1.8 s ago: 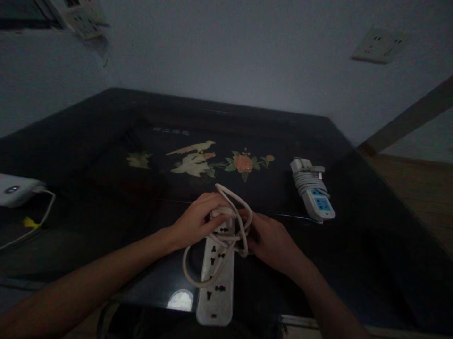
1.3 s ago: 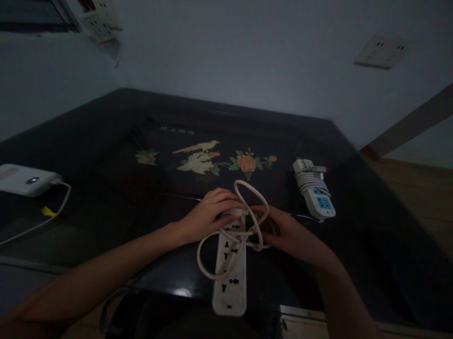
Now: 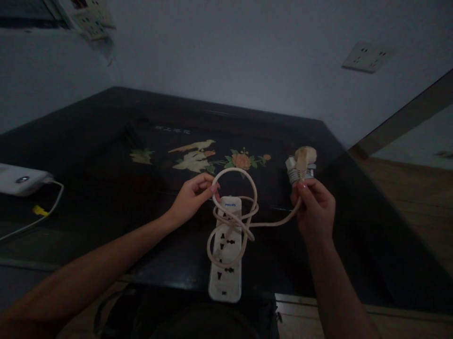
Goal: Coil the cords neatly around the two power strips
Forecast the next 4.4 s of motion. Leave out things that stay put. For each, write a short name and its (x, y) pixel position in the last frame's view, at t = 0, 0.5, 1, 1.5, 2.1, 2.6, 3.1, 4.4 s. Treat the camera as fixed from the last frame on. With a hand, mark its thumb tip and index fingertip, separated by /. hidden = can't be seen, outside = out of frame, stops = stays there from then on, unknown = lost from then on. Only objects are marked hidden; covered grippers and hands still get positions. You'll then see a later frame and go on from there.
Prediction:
white Philips power strip with cord: (227, 248) (228, 248) (227, 248) (220, 254) (215, 255) (216, 254) (217, 255) (212, 253)
left hand: (220, 186)/(218, 189) (220, 186)/(218, 188) (223, 191)/(220, 192) (263, 209)/(255, 203) (245, 229)/(255, 222) (239, 248)/(240, 242) (242, 243)/(243, 242) (225, 206)/(227, 211)
right hand: (297, 182)/(297, 188) (298, 191)/(302, 191) (284, 197)/(287, 198) (291, 230)/(282, 228) (273, 228)/(269, 226) (262, 227)/(259, 232) (274, 236)/(269, 222) (263, 247)/(268, 234)

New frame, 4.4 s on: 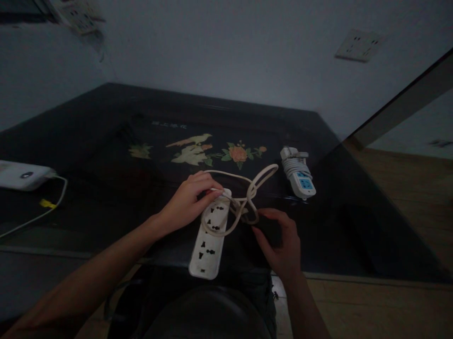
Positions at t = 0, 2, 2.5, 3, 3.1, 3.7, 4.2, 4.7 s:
white Philips power strip with cord: (211, 233) (208, 242) (208, 248) (212, 241) (211, 241) (215, 236) stops
left hand: (221, 191)/(224, 196) outside (313, 209)/(304, 190) (271, 193)/(266, 197) (272, 190)/(268, 193) (280, 190)/(278, 196) (284, 180)/(280, 188) (213, 119)/(215, 124)

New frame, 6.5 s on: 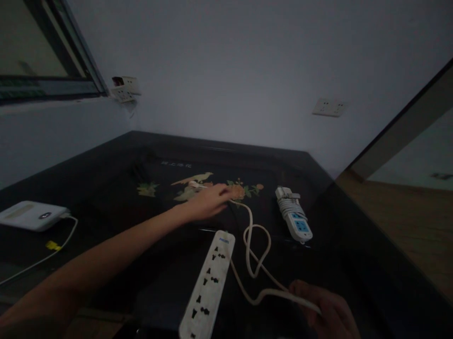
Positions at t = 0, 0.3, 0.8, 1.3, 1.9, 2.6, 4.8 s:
white Philips power strip with cord: (210, 282) (209, 285) (209, 283) (202, 279) (200, 267) (199, 269) outside
left hand: (223, 204)/(232, 193) (251, 214)/(252, 214) (245, 177)/(245, 174) (239, 183)/(243, 174) (210, 211)/(217, 201) (193, 259)/(192, 242) outside
right hand: (319, 300)/(309, 326) (321, 313)/outside outside outside (255, 317)/(251, 318) (206, 266)/(207, 258) (222, 291)/(217, 301)

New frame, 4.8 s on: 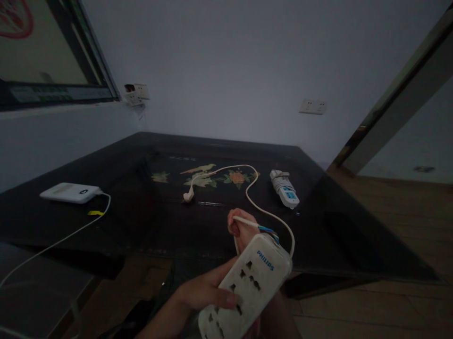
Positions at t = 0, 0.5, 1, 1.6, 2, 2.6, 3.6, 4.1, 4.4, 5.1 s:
white Philips power strip with cord: (246, 287) (228, 274) (227, 264) (209, 248) (211, 248) (222, 229) (242, 221) (239, 223) (230, 228) (214, 232)
left hand: (233, 305)/(257, 266) (221, 270)/(244, 264) (228, 260)/(236, 239) (214, 241)/(217, 228) (214, 241)/(216, 229) (222, 226)/(219, 215) (220, 229)/(223, 228) (226, 239)/(219, 244) (222, 255)/(226, 220) (217, 227)/(220, 223)

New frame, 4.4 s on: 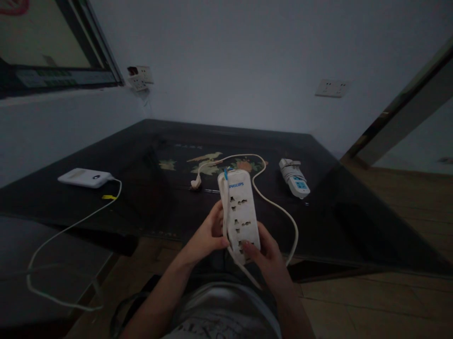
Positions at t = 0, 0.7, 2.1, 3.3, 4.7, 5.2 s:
white Philips power strip with cord: (239, 215) (223, 218) (225, 217) (213, 217) (211, 227) (220, 223)
left hand: (232, 241)/(235, 207) (226, 214)/(228, 210) (238, 223)/(233, 212) (219, 224)/(222, 205) (231, 238)/(206, 204) (232, 211)/(232, 196)
right hand: (242, 239)/(241, 224) (235, 239)/(237, 226) (236, 235)/(235, 232) (238, 235)/(234, 225) (233, 236)/(236, 218) (247, 244)/(247, 208)

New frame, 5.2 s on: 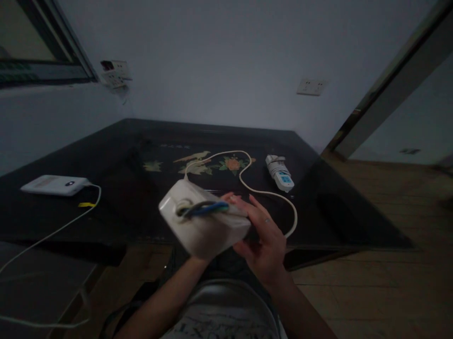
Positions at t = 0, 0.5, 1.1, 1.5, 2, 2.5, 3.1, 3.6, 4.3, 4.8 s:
white Philips power strip with cord: (207, 221) (200, 285) (298, 228) (283, 173) (243, 183) (227, 213) (210, 215) (208, 220) (246, 175) (250, 177)
left hand: (219, 209)/(220, 194) (275, 205)/(270, 199) (236, 177)/(229, 181) (231, 211)/(235, 208) (233, 211)/(231, 213) (242, 217)/(236, 222) (242, 206)/(235, 206) (243, 193)/(236, 200) (232, 203)/(237, 212) (231, 217)/(226, 221)
right hand: (233, 239)/(232, 204) (247, 290)/(231, 246) unknown

